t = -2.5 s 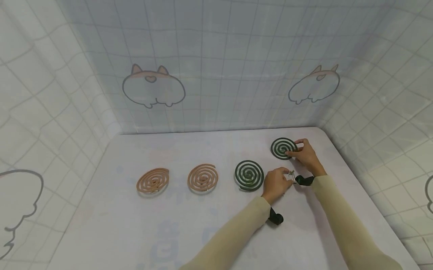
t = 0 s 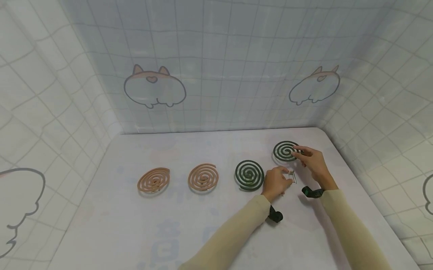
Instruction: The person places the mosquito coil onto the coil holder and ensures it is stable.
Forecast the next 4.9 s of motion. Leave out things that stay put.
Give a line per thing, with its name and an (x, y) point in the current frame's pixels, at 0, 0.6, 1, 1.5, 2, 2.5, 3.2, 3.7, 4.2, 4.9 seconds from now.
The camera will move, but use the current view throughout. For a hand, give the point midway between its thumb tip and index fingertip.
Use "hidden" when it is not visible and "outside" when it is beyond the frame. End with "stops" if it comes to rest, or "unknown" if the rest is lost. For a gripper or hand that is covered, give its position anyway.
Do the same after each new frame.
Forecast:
green spiral mosquito coil: (287, 151) (290, 155) (291, 158) (292, 160) (294, 165) (294, 167) stops
right hand: (290, 150) (293, 155) (294, 158) (296, 162) (295, 169) stops

